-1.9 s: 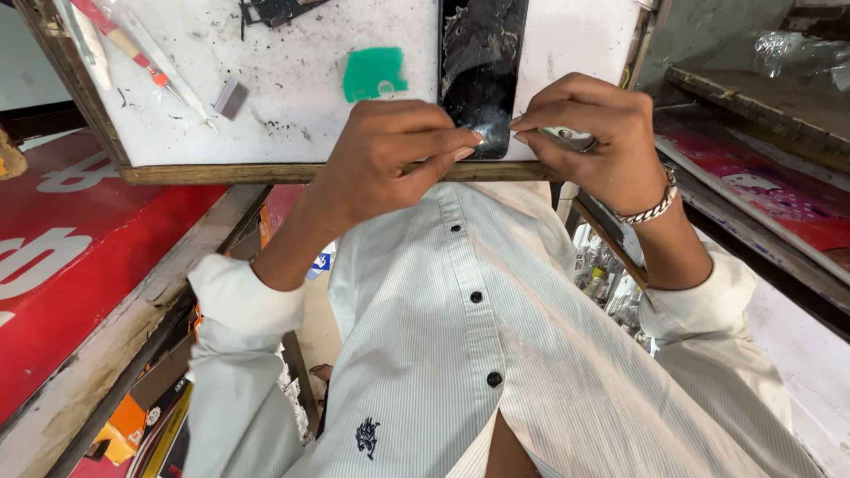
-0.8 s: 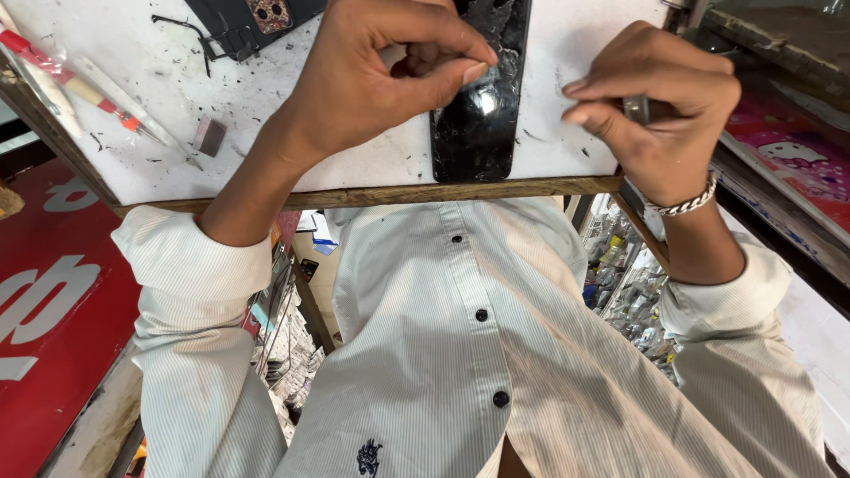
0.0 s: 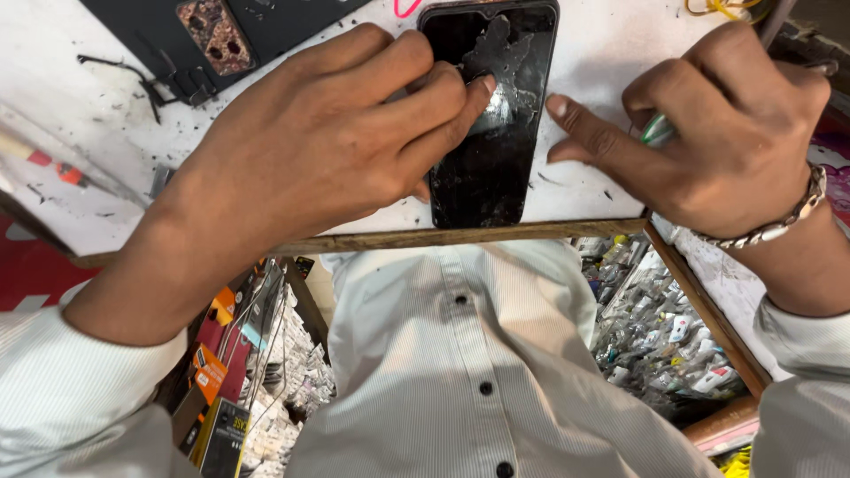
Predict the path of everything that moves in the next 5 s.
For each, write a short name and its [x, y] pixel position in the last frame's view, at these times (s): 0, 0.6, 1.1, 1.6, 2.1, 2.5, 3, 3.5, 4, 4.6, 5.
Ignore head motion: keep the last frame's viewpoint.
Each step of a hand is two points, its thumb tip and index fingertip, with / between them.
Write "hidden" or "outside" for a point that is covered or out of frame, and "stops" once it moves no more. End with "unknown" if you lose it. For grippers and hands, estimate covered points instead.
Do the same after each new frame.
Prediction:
green plastic card: [339, 125] [339, 125] [339, 125] [339, 125] [339, 125] [339, 125] [339, 125] [339, 125] [288, 90] [466, 40] [469, 40]
small green and white wire spool: [657, 129] [661, 129] [647, 124] [656, 125] [680, 97] [661, 78] [775, 54] [696, 128] [646, 157] [579, 172] [565, 172]
left hand: [416, 154]/[472, 81] [421, 123]/[479, 71] [427, 125]/[459, 73] [422, 170]/[453, 96] [414, 128]/[444, 93] [423, 121]/[426, 114] [450, 140]/[447, 88] [278, 148]/[217, 99] [305, 115]/[291, 80] [458, 27]/[440, 3] [465, 27]/[446, 3]
right hand: [584, 151]/[590, 114] [562, 148]/[578, 95] [567, 139]/[570, 81] [565, 147]/[566, 105] [584, 110]/[603, 90] [603, 53]/[573, 51] [666, 86]/[639, 76] [622, 102]/[617, 104] [593, 126]/[585, 125] [527, 176]/[509, 158] [500, 190]/[491, 158]

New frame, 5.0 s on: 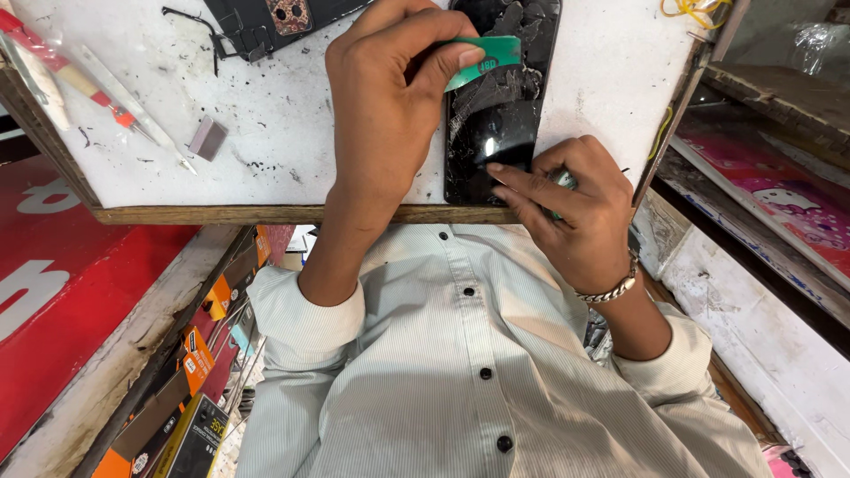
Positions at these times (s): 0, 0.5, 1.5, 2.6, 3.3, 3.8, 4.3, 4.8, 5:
green plastic card: [485, 57] [487, 49] [504, 59] [531, 66] [533, 59] [531, 62] [534, 65] [527, 66] [527, 65]
left hand: [483, 46]/[468, 24] [487, 49]/[483, 11] [498, 52]/[499, 30] [523, 56]/[522, 40] [518, 68]/[529, 43] [503, 68]/[524, 55] [496, 67]/[513, 58] [481, 70]/[528, 43] [498, 77]/[519, 58]
right hand: [502, 199]/[497, 165] [487, 208]/[490, 159] [486, 209]/[488, 163] [498, 203]/[482, 173] [490, 207]/[477, 173] [483, 209]/[475, 176] stops

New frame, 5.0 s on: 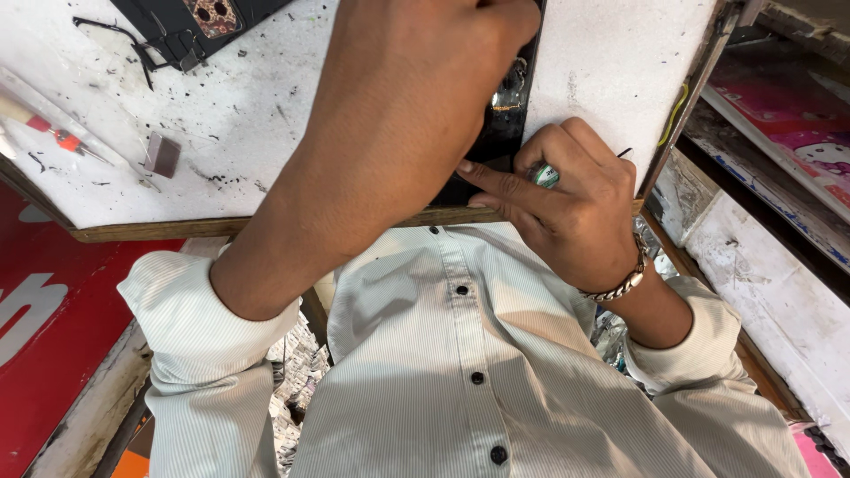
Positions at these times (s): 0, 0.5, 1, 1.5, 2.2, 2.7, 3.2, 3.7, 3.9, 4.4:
green plastic card: [509, 44] [507, 43] [459, 20] [447, 34] [468, 30] [447, 21] [472, 22] [468, 14] [455, 28] [455, 28]
left hand: [476, 58]/[498, 35] [456, 47]/[524, 0] [471, 56]/outside [458, 118]/[480, 61] [479, 90]/[497, 54] [469, 82]/[484, 48] [490, 79]/[489, 54] [442, 87]/[454, 75] [348, 106]/[348, 113] [392, 88]/[396, 44]

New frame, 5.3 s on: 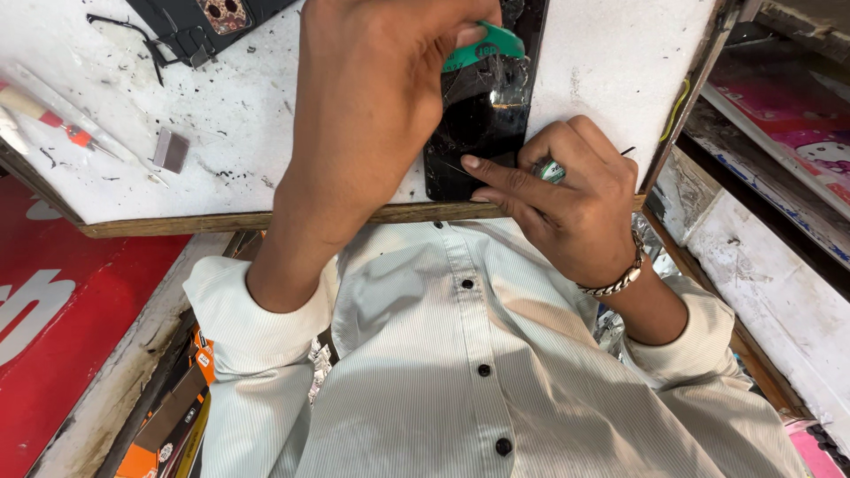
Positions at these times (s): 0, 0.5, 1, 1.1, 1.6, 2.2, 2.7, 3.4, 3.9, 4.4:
green plastic card: [481, 48] [498, 32] [501, 34] [502, 38] [505, 47] [521, 39] hidden hidden [525, 45] hidden
left hand: [456, 22]/[480, 15] [485, 18]/outside [480, 21]/[493, 5] [482, 24]/[493, 7] [468, 36]/[507, 9] [484, 47]/[516, 24] [472, 89]/[512, 43] [465, 73]/[516, 29] [486, 58]/[498, 44] [503, 96]/[517, 72]

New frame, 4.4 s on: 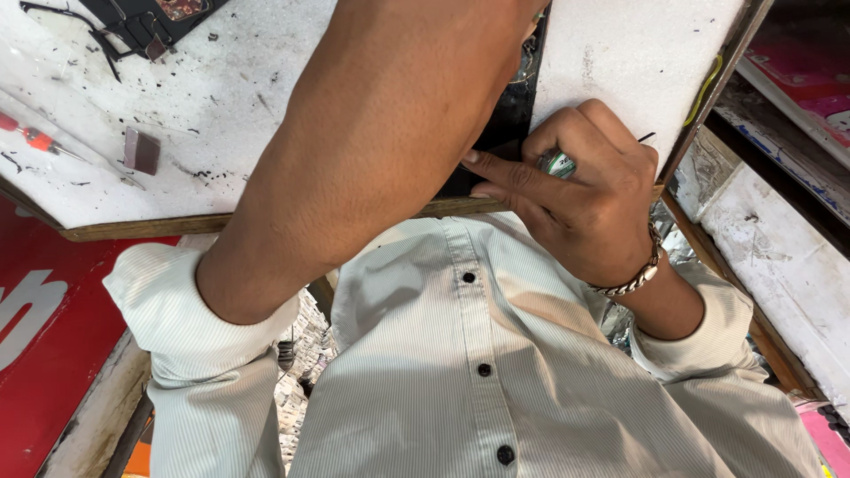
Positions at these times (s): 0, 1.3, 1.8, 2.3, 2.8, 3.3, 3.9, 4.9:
green plastic card: hidden [516, 23] outside stops
small green and white wire spool: [559, 165] [567, 155] [567, 201] [549, 188] [583, 210] [582, 212] [580, 214] [574, 186]
left hand: [505, 71]/[520, 43] [491, 23]/outside [522, 269]/[540, 230] [492, 256]/[528, 259] [444, 202]/[466, 165] [547, 263]/[651, 297] [476, 263]/[474, 299] [422, 210]/[449, 246]
right hand: [473, 196]/[468, 155] [477, 189]/[480, 143] [498, 241]/[507, 202] [532, 269]/[501, 176] [525, 212]/[557, 182] [554, 199]/[551, 170] [568, 212]/[556, 186] [539, 198]/[538, 162]

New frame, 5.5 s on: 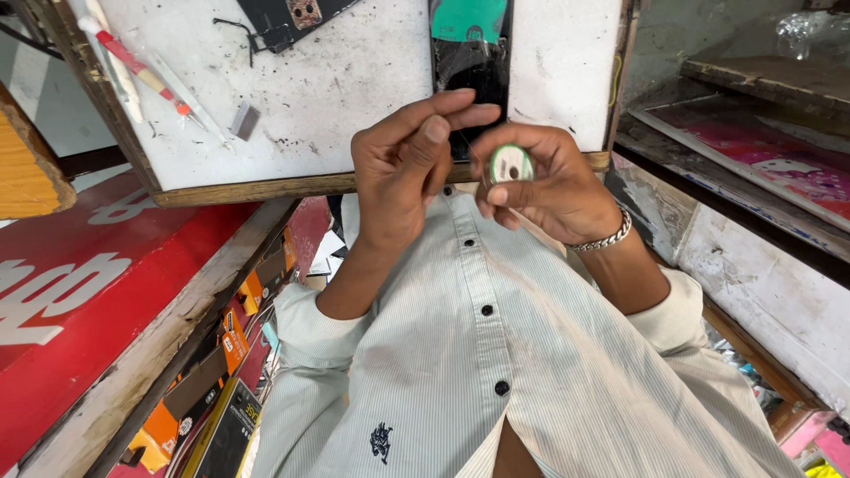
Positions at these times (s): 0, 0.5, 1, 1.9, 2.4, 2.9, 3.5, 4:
small green and white wire spool: [510, 169] [553, 125] [590, 21] [548, 90] [527, 124] [562, 164] hidden hidden
left hand: [440, 130]/[464, 104] [445, 103]/[464, 79] [432, 20]/[435, 12] [426, 87]/[436, 97] [415, 116]/[444, 68] [465, 60]/[458, 49] [440, 30]/[438, 27] unknown
right hand: [494, 189]/[483, 158] [524, 131]/[520, 116] [549, 28]/[550, 14] [575, 92]/[545, 72] [494, 135]/[493, 113] [522, 113]/[522, 75] [487, 124]/[502, 94] [514, 184]/[511, 185]

